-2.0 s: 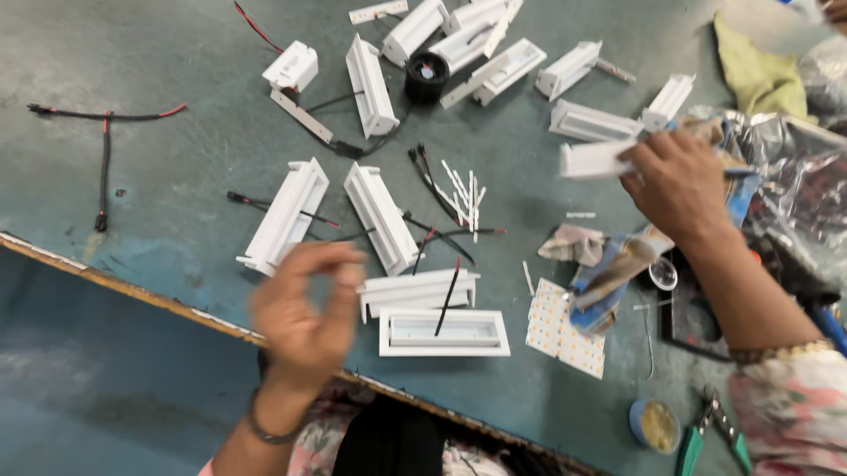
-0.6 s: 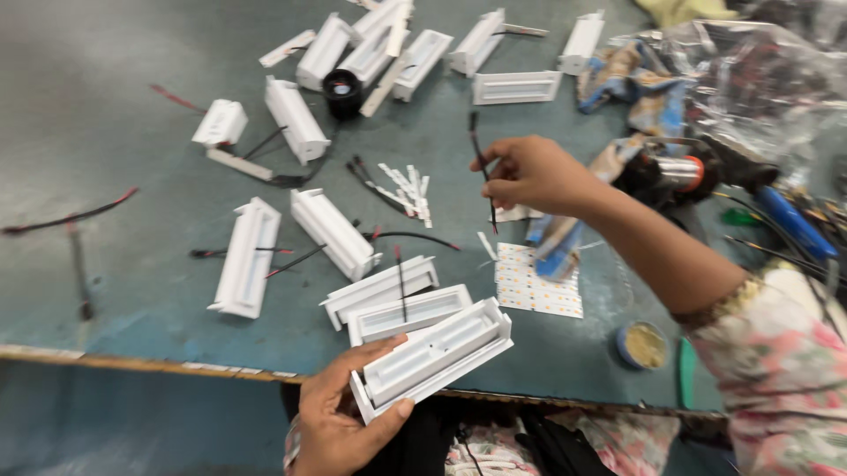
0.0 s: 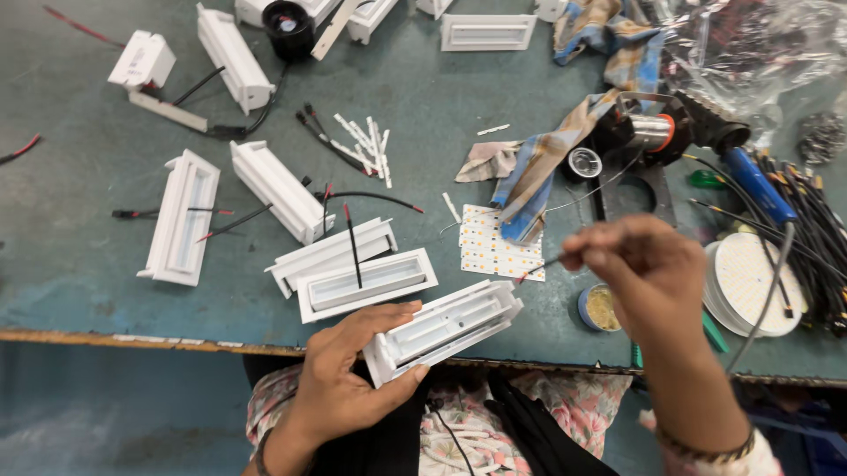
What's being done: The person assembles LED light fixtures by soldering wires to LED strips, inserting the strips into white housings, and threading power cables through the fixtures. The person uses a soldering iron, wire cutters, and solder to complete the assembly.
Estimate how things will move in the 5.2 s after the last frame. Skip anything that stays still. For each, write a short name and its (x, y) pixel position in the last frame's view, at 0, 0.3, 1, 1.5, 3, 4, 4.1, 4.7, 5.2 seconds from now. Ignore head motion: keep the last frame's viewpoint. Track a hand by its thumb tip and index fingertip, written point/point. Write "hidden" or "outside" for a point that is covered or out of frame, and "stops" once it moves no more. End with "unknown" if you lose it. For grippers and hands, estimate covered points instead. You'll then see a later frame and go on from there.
white fixture housing: (443, 332) (484, 332) (514, 332) (513, 330) (514, 336) (539, 307) (548, 292) (501, 152) (425, 112)
black cable with red tip: (582, 251) (627, 374) (637, 357) (639, 347) (619, 366) (558, 300) (558, 282) (502, 202) (424, 101)
left hand: (421, 367)/(409, 314) (452, 381)/(448, 331) (478, 383)/(477, 331) (481, 383)/(478, 329) (485, 399)/(485, 336) (493, 351)/(485, 296) (495, 341)/(491, 284) (470, 347)/(463, 283) (462, 343)/(465, 326)
right hand: (592, 254)/(596, 243) (606, 368)/(620, 366) (612, 339)/(634, 349) (612, 330)/(633, 338) (578, 348)/(592, 342) (570, 230)/(574, 200) (545, 280)/(545, 254) (553, 133)/(549, 135) (438, 96)/(453, 87)

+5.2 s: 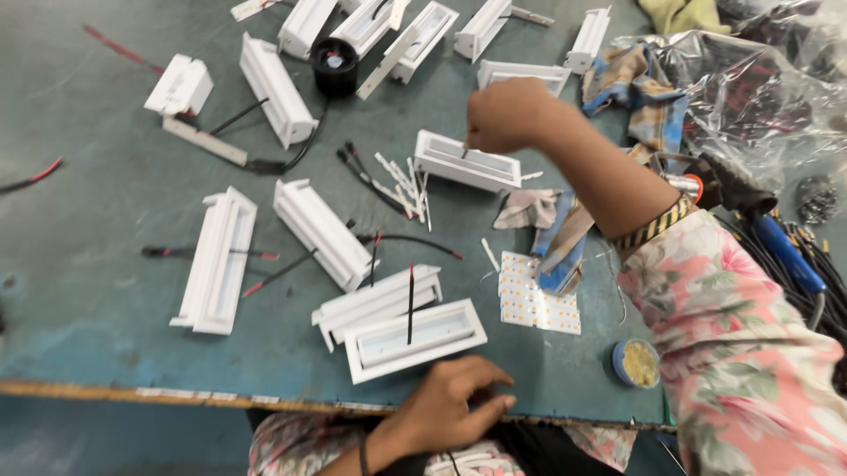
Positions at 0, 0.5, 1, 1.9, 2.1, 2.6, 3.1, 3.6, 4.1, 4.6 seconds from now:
white fixture housing: (524, 74) (522, 85) (591, 181) (400, 408) (446, 405) (514, 373) (540, 394) (536, 391) stops
black cable with red tip: (466, 149) (469, 115) stops
black cable with red tip: (414, 239) (414, 239) (414, 239) (397, 234) (419, 237) (728, 402) (714, 372) (711, 370) (710, 361) (705, 359)
left hand: (507, 404)/(506, 385) (511, 389)/(500, 388) (524, 396)/(531, 338) (347, 463)/(348, 373) (421, 466)/(383, 365) (481, 392)/(475, 364) (538, 430)/(513, 387) (537, 418)/(514, 381) (533, 415)/(513, 382) (527, 408)/(511, 379)
right hand: (478, 146)/(492, 137) (542, 101)/(523, 65) (647, 202)/(627, 159) (420, 238)/(425, 233) (441, 241)/(442, 238) (710, 384)/(718, 379) (671, 365)/(682, 359) (662, 361)/(674, 355) (652, 356)/(661, 346) (653, 354)/(656, 346)

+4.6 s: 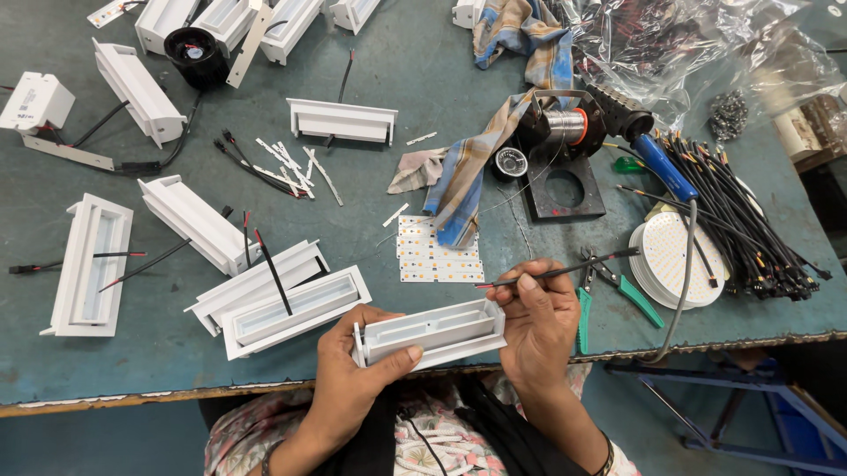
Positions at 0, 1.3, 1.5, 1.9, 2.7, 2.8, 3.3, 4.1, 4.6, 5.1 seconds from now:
white fixture housing: (430, 336) (435, 342) (446, 350) (455, 355) (455, 351) (437, 353) (379, 347) (371, 335) stops
black cable with red tip: (559, 271) (632, 333) (599, 405) (559, 401) (574, 386) (580, 347) (577, 317) (509, 329) (518, 320) (535, 332)
left hand: (416, 352)/(402, 328) (417, 377)/(395, 342) (428, 391)/(409, 351) (440, 396)/(424, 356) (442, 390)/(423, 350) (423, 387)/(404, 348) (363, 377)/(348, 352) (464, 335)/(473, 315) (517, 326)/(517, 328) (527, 336)/(526, 342)
right hand: (529, 279)/(532, 271) (569, 318)/(584, 313) (541, 377)/(561, 379) (513, 391)/(530, 381) (524, 358)/(541, 361) (548, 345)/(567, 341) (539, 322)/(548, 309) (487, 330)/(501, 322) (555, 337)/(576, 317) (543, 329)/(564, 325)

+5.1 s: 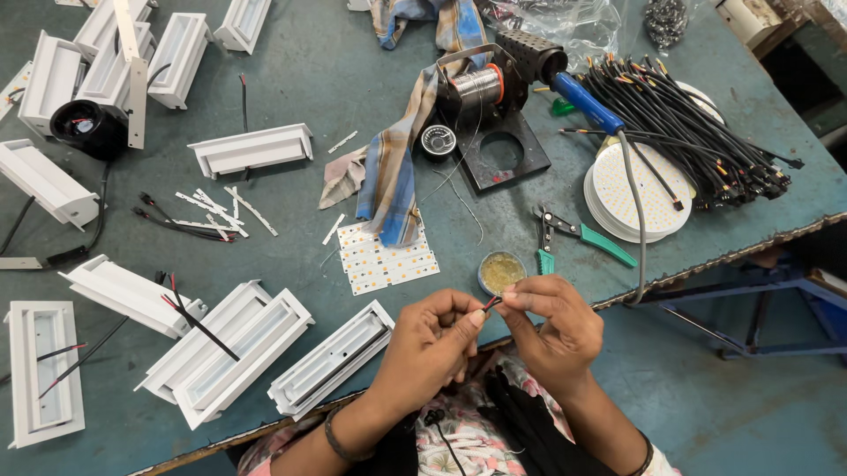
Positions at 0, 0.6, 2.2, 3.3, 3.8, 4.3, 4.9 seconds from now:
black cable with red tip: (482, 311) (423, 310) (368, 333) (388, 290) hidden hidden (334, 290)
green-handled wire cutters: (566, 237) (566, 237) (439, 356) (459, 287) hidden hidden (597, 248)
left hand: (481, 315)/(485, 319) (435, 314)/(437, 317) (391, 320)/(394, 321) (407, 285)/(405, 284) (441, 277)/(440, 273) (327, 293)/(329, 296) (352, 285)/(358, 285)
right hand: (496, 303)/(513, 294) (538, 279)/(568, 237) (457, 405)/(406, 329) (444, 311)/(444, 262) unknown

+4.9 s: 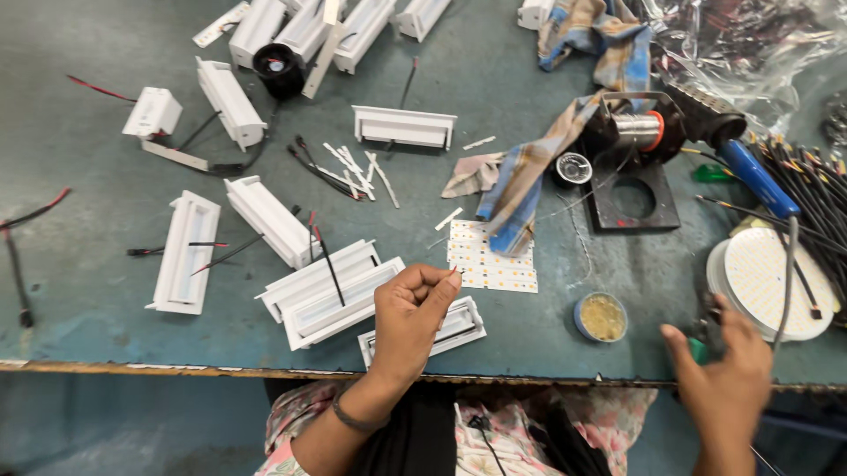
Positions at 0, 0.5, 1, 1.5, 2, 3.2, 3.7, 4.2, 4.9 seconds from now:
white fixture housing: (426, 332) (426, 332) (426, 332) (418, 331) (437, 356) (474, 357) (437, 324) (503, 330) (450, 353)
black cable with red tip: (437, 280) (472, 300) (501, 329) (547, 321) (577, 378) (560, 390) hidden hidden (467, 343)
green-handled wire cutters: (704, 333) (668, 318) (678, 312) stops
left hand: (455, 282)/(458, 284) (482, 302)/(487, 305) (488, 308)/(498, 316) (416, 372)/(386, 335) (443, 396)/(417, 360) (478, 402)/(454, 358) (457, 323)/(457, 315) (484, 360)/(468, 324) (423, 380)/(406, 339)
right hand: (664, 330)/(717, 303) (655, 305)/(682, 290) (514, 352)/(509, 348) (529, 331)/(528, 316) (544, 387)/(552, 382) (542, 379)/(540, 356) unknown

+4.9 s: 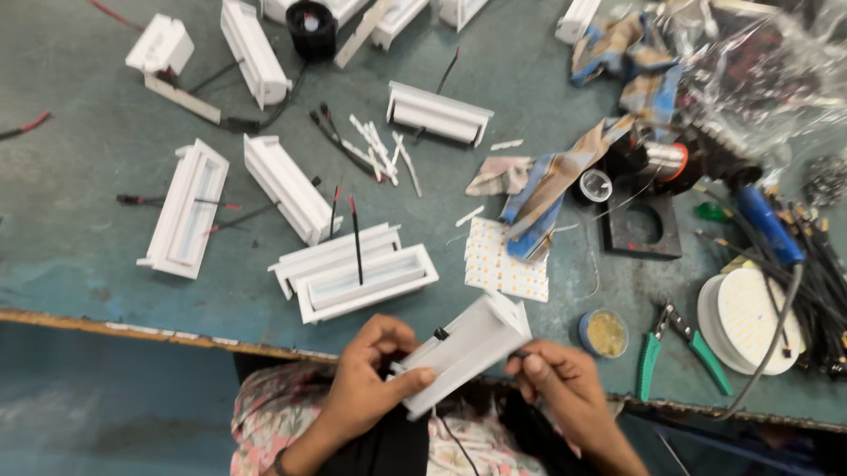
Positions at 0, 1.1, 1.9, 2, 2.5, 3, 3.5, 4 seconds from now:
white fixture housing: (461, 352) (403, 337) (400, 302) (406, 301) (401, 275) (354, 269) stops
white fixture housing: (577, 20) (577, 20) (577, 20) (577, 20) (595, 6) outside (429, 367) (392, 373)
black cable with red tip: (476, 344) (441, 329) (435, 264) stops
black cable with red tip: (345, 143) (345, 143) (345, 143) (345, 143) (345, 143) (345, 143) (345, 143) (369, 140)
left hand: (428, 376)/(412, 332) (395, 342)/(398, 309) (399, 327)/(410, 296) (401, 327)/(410, 300) (411, 293)/(407, 279) (420, 279)/(413, 237) (386, 398)/(396, 356) (340, 391)/(360, 353)
right hand: (523, 361)/(508, 375) (459, 335)/(460, 323) outside/(610, 4) (603, 5)/(610, 1) (587, 11)/(596, 25) outside/(631, 24) (417, 167)/(432, 181) (351, 135)/(369, 139)

